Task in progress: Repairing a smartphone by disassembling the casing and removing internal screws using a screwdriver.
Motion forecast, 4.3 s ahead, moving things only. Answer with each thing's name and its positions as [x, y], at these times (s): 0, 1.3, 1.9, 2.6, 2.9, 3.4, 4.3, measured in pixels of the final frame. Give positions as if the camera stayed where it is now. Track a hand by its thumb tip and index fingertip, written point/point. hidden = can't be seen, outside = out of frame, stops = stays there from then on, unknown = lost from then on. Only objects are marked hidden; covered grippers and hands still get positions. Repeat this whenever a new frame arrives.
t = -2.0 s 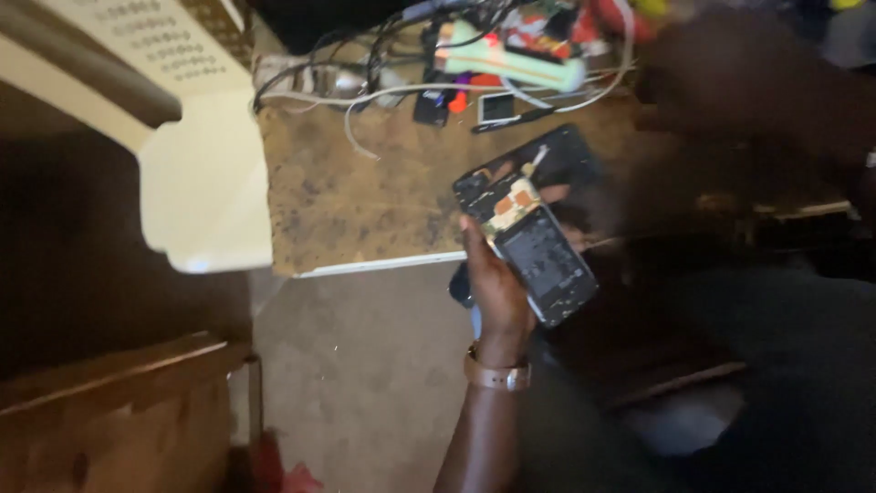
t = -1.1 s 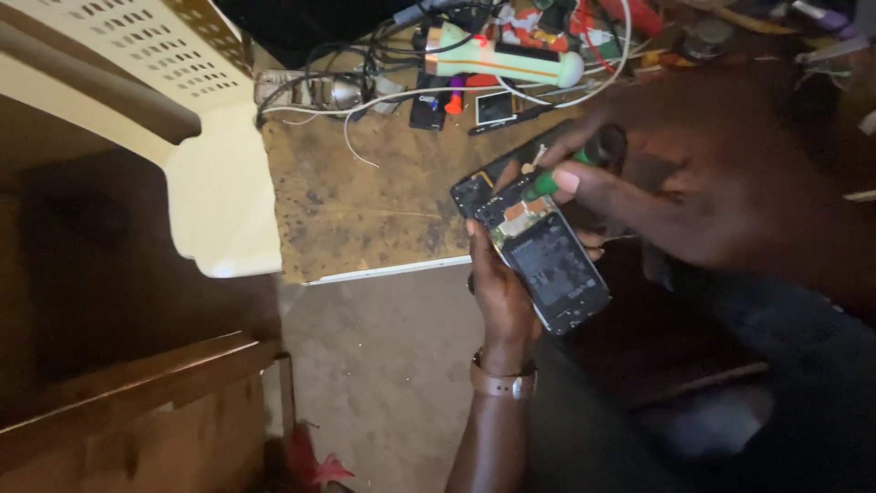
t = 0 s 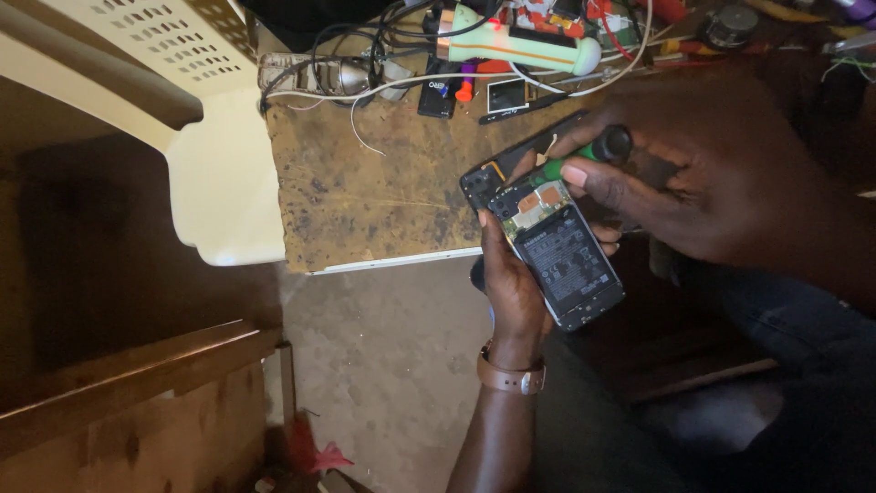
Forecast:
right hand: [565, 176]/[549, 157] [571, 198]/[557, 161] [579, 187]/[554, 162] [574, 194]/[551, 157] [575, 197]/[553, 154] [578, 198]/[559, 152] [575, 187]/[563, 173]

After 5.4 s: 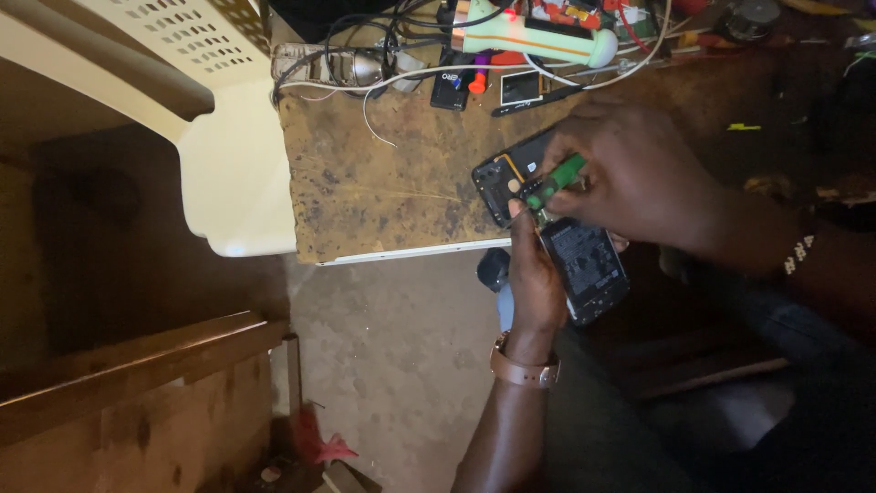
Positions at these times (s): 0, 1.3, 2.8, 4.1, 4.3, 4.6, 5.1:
green-handled screwdriver: [556, 182] [589, 167] hidden [586, 173] [589, 172] [589, 173] [597, 167]
left hand: [513, 205]/[554, 168] [498, 206]/[553, 149] [501, 213]/[544, 168] [506, 204]/[554, 151] [508, 207]/[578, 172] [510, 205]/[568, 166] [511, 203]/[561, 153]
right hand: [548, 200]/[555, 180] [593, 175]/[582, 151] [577, 235]/[551, 194] [585, 198]/[549, 165] [583, 180]/[560, 164] [582, 183]/[562, 156] [589, 203]/[578, 162]

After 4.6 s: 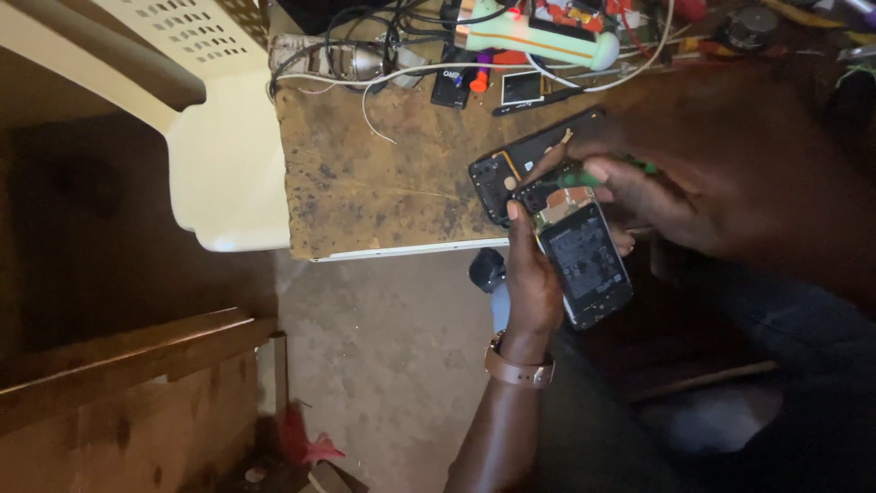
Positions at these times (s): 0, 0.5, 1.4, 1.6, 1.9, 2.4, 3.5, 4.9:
left hand: [513, 204]/[571, 167] [515, 203]/[564, 154] [507, 203]/[551, 152] stops
right hand: [590, 184]/[570, 157] [596, 204]/[587, 163] [603, 196]/[595, 152] [603, 192]/[599, 144] [598, 194]/[586, 154] [604, 195]/[589, 151] [585, 213]/[566, 170] [612, 183]/[593, 140]

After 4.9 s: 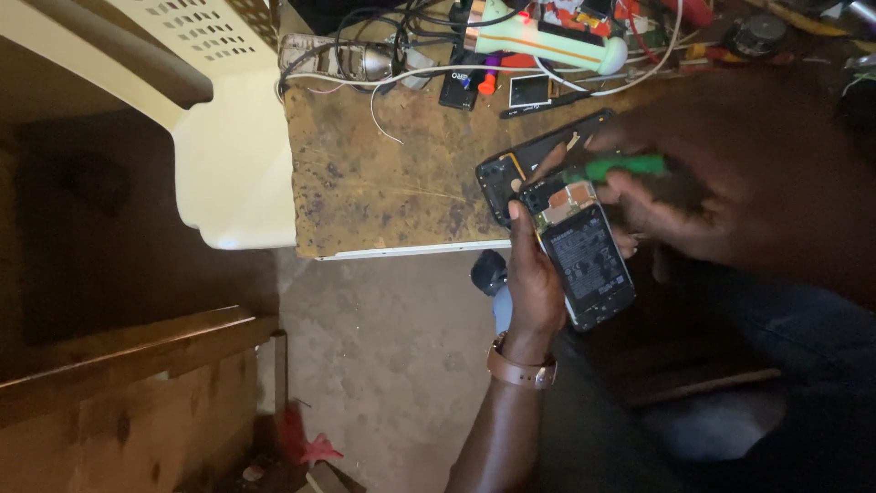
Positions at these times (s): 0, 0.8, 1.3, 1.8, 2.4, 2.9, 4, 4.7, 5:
green-handled screwdriver: [616, 167] [584, 212] [588, 209] [609, 159] [597, 130] [617, 164] [601, 183] [590, 186] [593, 189]
left hand: [515, 205]/[557, 156] [557, 236]/[519, 198] [537, 210]/[576, 178] [500, 209]/[537, 158] [499, 206]/[569, 171] [513, 203]/[565, 150] [514, 204]/[561, 151] [513, 202]/[552, 147] [521, 203]/[617, 198]
right hand: [619, 187]/[600, 144] [559, 203]/[549, 188] [572, 208]/[574, 198] [578, 173]/[590, 161] [622, 137]/[600, 118] [606, 176]/[605, 157] [595, 204]/[586, 180] [587, 212]/[575, 178] [592, 207]/[562, 178]

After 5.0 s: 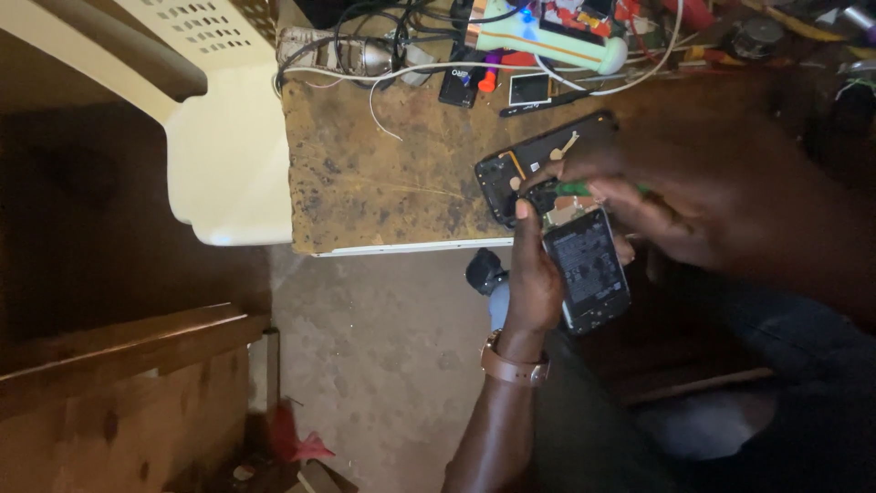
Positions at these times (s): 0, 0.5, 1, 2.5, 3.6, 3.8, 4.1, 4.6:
green-handled screwdriver: [594, 189] [618, 174] [607, 179] [608, 180] [652, 127] [628, 153] [643, 151] [633, 157]
left hand: [521, 202]/[616, 198] [527, 204]/[611, 190] [525, 204]/[607, 192] [524, 205]/[597, 187] [499, 207]/[560, 153] [497, 207]/[578, 169] [495, 205]/[569, 158] [498, 203]/[563, 146]
right hand: [593, 207]/[563, 178] [619, 187]/[584, 170] [602, 198]/[569, 168] [592, 196]/[583, 167] [645, 157]/[640, 117] [627, 178]/[604, 138] [642, 177]/[627, 127] [636, 176]/[619, 132]

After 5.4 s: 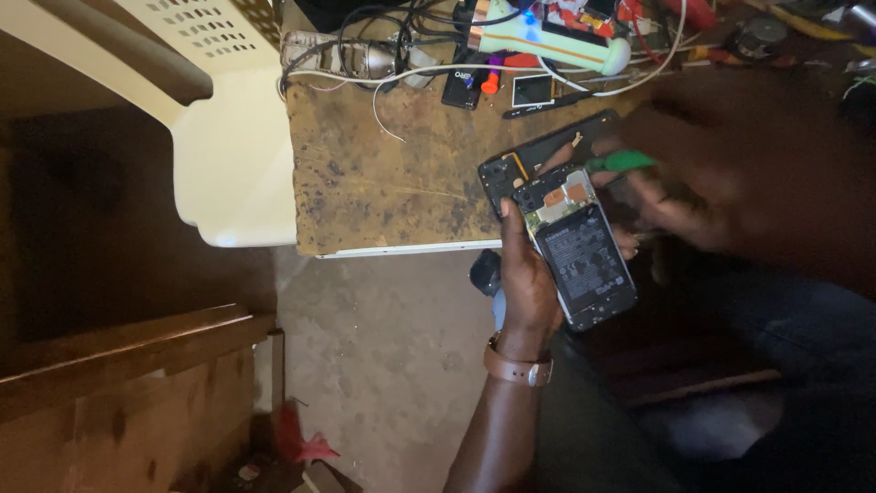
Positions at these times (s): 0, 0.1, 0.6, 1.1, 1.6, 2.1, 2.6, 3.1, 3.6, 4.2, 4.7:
green-handled screwdriver: [620, 162] [620, 164] [632, 163] [644, 162] [638, 154] [632, 160] [633, 157] [633, 160] [638, 161] [662, 136] [650, 163]
left hand: [507, 201]/[567, 148] [511, 202]/[569, 152] [518, 204]/[591, 174] [512, 205]/[596, 176] [513, 202]/[569, 155] [512, 205]/[602, 185] [511, 207]/[601, 183] [517, 204]/[575, 160] [513, 206]/[568, 158] [501, 207]/[558, 151] [501, 209]/[591, 168]
right hand: [643, 177]/[600, 146] [629, 192]/[597, 149] [625, 199]/[606, 157] [622, 164]/[648, 165] [650, 162]/[615, 130] [620, 184]/[629, 156] [641, 170]/[630, 158] [621, 181]/[631, 147] [624, 169]/[617, 138] [664, 160]/[659, 148] [654, 182]/[636, 157]

